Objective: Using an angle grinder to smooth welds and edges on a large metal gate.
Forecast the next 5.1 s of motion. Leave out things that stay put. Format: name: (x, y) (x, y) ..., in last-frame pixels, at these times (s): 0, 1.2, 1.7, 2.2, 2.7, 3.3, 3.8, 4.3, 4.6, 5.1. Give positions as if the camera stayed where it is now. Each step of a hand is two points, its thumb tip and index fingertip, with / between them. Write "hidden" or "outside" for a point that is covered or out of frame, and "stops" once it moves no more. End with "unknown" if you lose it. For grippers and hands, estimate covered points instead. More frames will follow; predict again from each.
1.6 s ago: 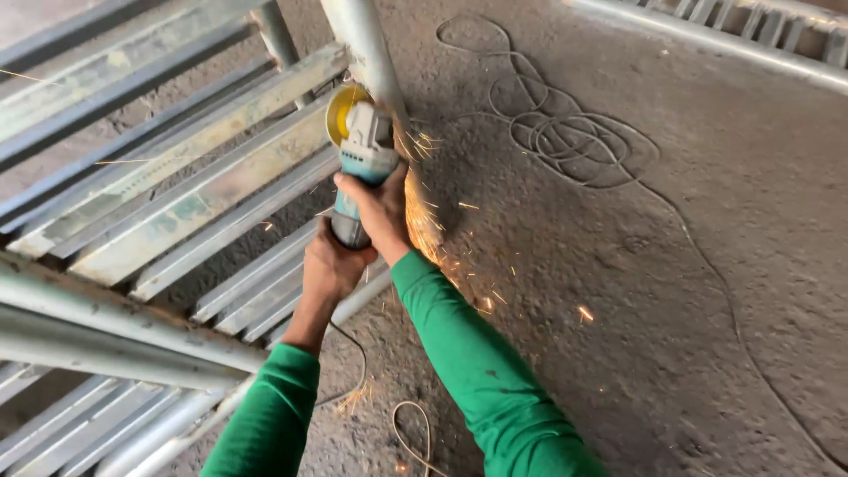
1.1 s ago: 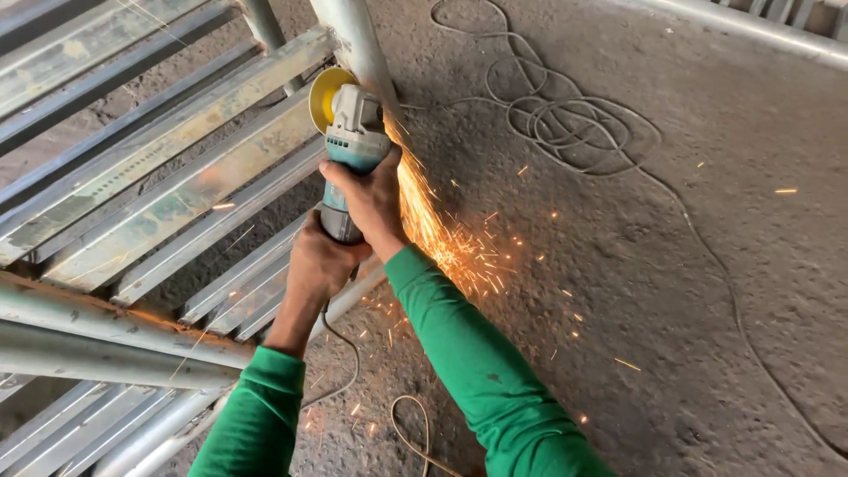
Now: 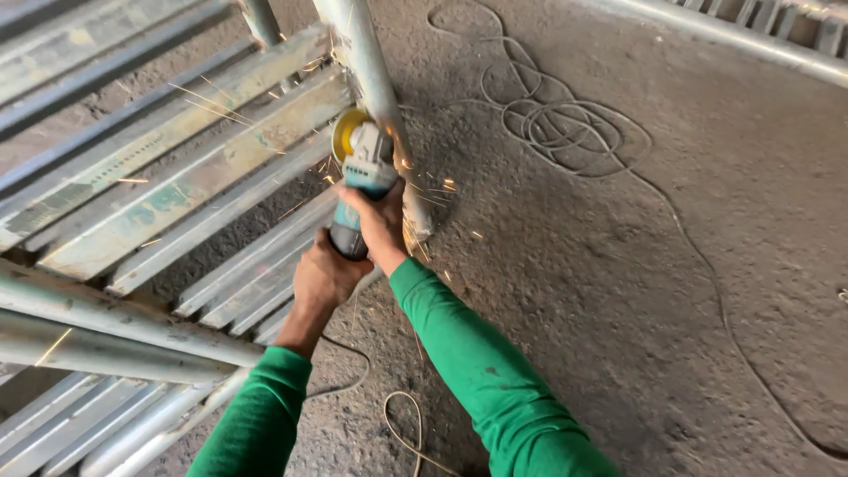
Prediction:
teal angle grinder with yellow disc: (364, 179) (355, 142) (374, 224) (375, 217) (387, 241) (395, 237) (395, 231) (423, 295) (433, 267) (434, 266)
left hand: (373, 259)/(333, 237) (378, 234)/(335, 216) (372, 301)/(337, 280) (370, 289)/(337, 266) (389, 312)/(359, 293) (390, 308)/(364, 288) (401, 312)/(366, 289) (461, 344)/(437, 340) (466, 328)/(443, 320) (462, 316)/(442, 307)
right hand: (329, 181)/(372, 165) (322, 156)/(369, 135) (350, 215)/(381, 212) (351, 207)/(382, 205) (365, 235)/(393, 230) (376, 232)/(399, 230) (374, 232)/(400, 228) (409, 296)/(439, 276) (416, 287)/(440, 260) (414, 278)/(437, 256)

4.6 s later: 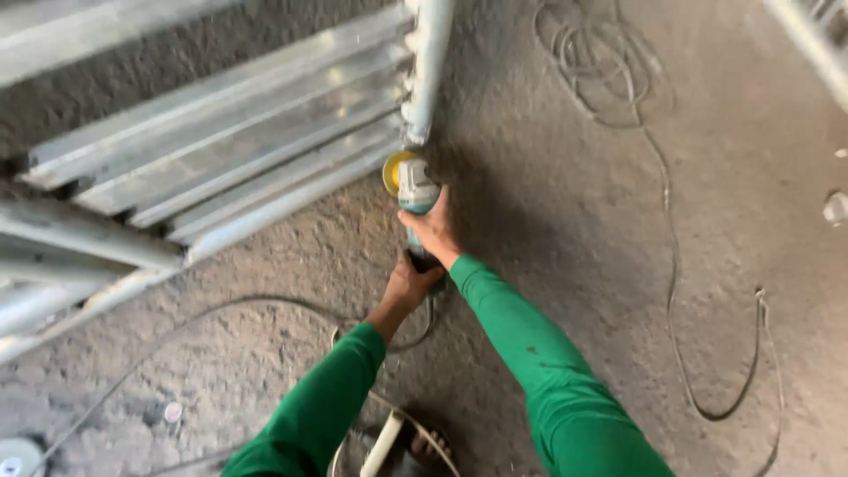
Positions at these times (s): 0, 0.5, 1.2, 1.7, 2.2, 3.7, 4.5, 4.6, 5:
left hand: (442, 278)/(411, 262) (440, 265)/(414, 249) (447, 260)/(417, 246) (447, 260)/(422, 250) (450, 257)/(422, 244) (444, 259)/(427, 255) (450, 262)/(425, 253) (455, 265)/(426, 255) (458, 265)/(425, 257)
right hand: (396, 223)/(427, 196) (397, 213)/(426, 190) (400, 214)/(431, 187) (399, 209)/(432, 180) (405, 210)/(432, 179) (403, 207)/(436, 179) (405, 210)/(434, 178) (412, 211)/(438, 186) (408, 214)/(436, 189)

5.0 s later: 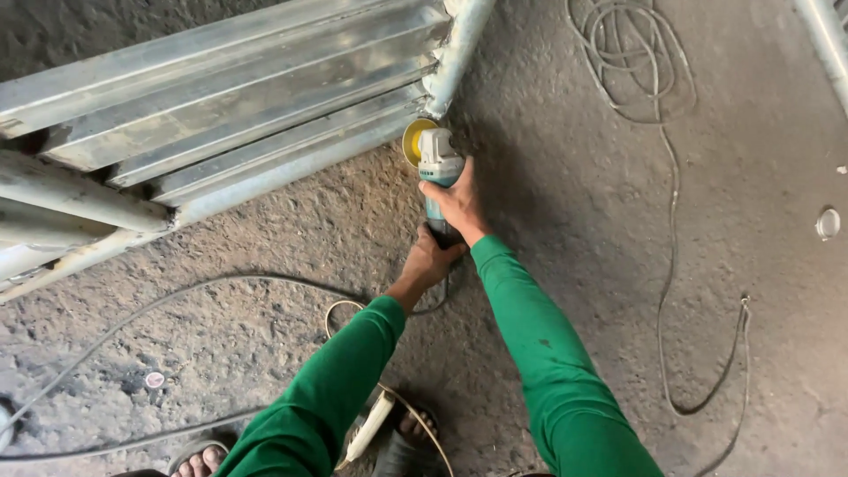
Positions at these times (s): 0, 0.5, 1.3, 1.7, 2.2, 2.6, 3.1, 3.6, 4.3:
teal angle grinder with yellow disc: (440, 172) (432, 170) (431, 171) (433, 169) (435, 181) (438, 175) (440, 172) (501, 188) (248, 292)
left hand: (463, 248)/(428, 235) (462, 241)/(428, 235) (462, 243)/(426, 235) (464, 239)/(428, 233) (464, 241)/(427, 235) (466, 244)/(427, 235) (475, 248)/(436, 238) (451, 398)/(432, 382) (313, 340)/(291, 314)
right hand: (417, 189)/(448, 164) (411, 186)/(447, 157) (411, 185)/(445, 156) (412, 181)/(446, 153) (417, 185)/(451, 154) (413, 183)/(447, 154) (423, 183)/(458, 161) (490, 182)/(497, 176) (215, 315)/(241, 237)

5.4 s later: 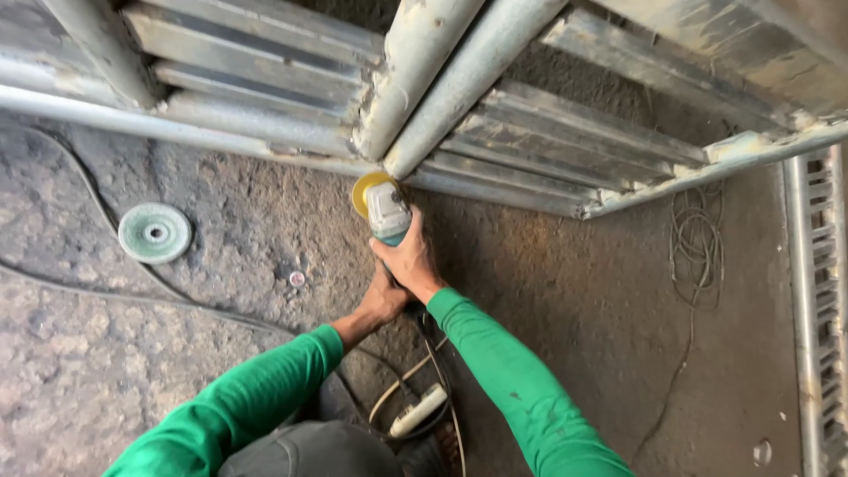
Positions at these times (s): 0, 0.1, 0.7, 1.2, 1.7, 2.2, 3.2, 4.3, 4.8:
teal angle grinder with yellow disc: (391, 228) (389, 221) (387, 221) (389, 215) (387, 219) (384, 220) (381, 215) stops

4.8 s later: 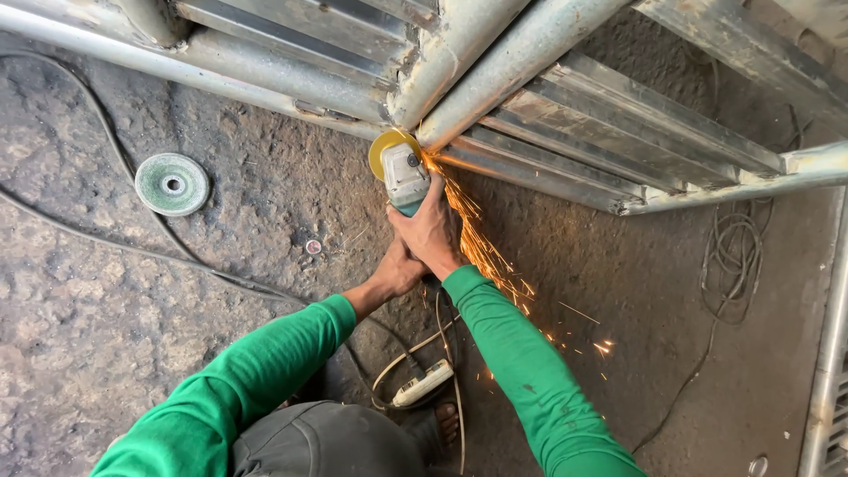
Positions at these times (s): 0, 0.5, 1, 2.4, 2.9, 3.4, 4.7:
teal angle grinder with yellow disc: (408, 192) (412, 198) (422, 206) (448, 217) (433, 212) (469, 227) (664, 276)
left hand: (445, 259)/(431, 217) (443, 264)/(426, 226) (456, 279)/(439, 232) (475, 285)/(446, 249) (476, 278)/(444, 245) (496, 312)/(477, 278) (608, 381)/(552, 318)
right hand: (388, 212)/(427, 174) (393, 218)/(434, 181) (401, 223)/(442, 187) (421, 229)/(464, 198) (413, 229)/(453, 193) (446, 240)/(486, 210) (642, 285)/(616, 261)

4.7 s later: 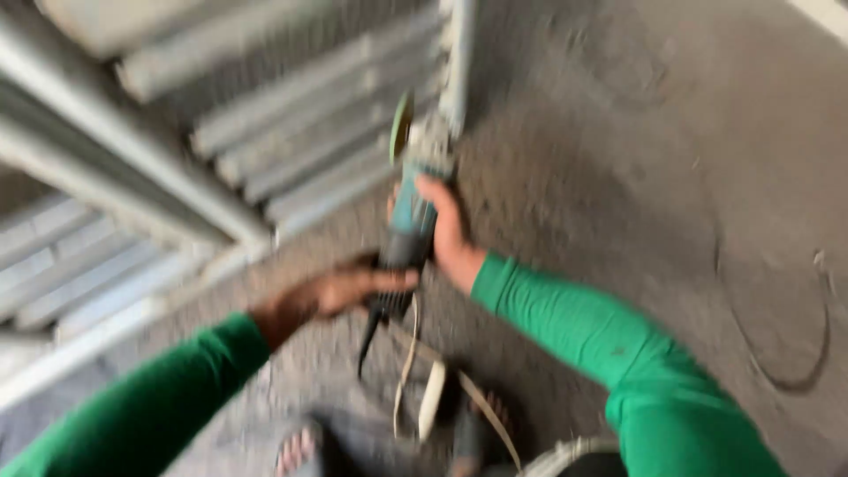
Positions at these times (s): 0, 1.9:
right hand: (412, 216)/(407, 215) outside

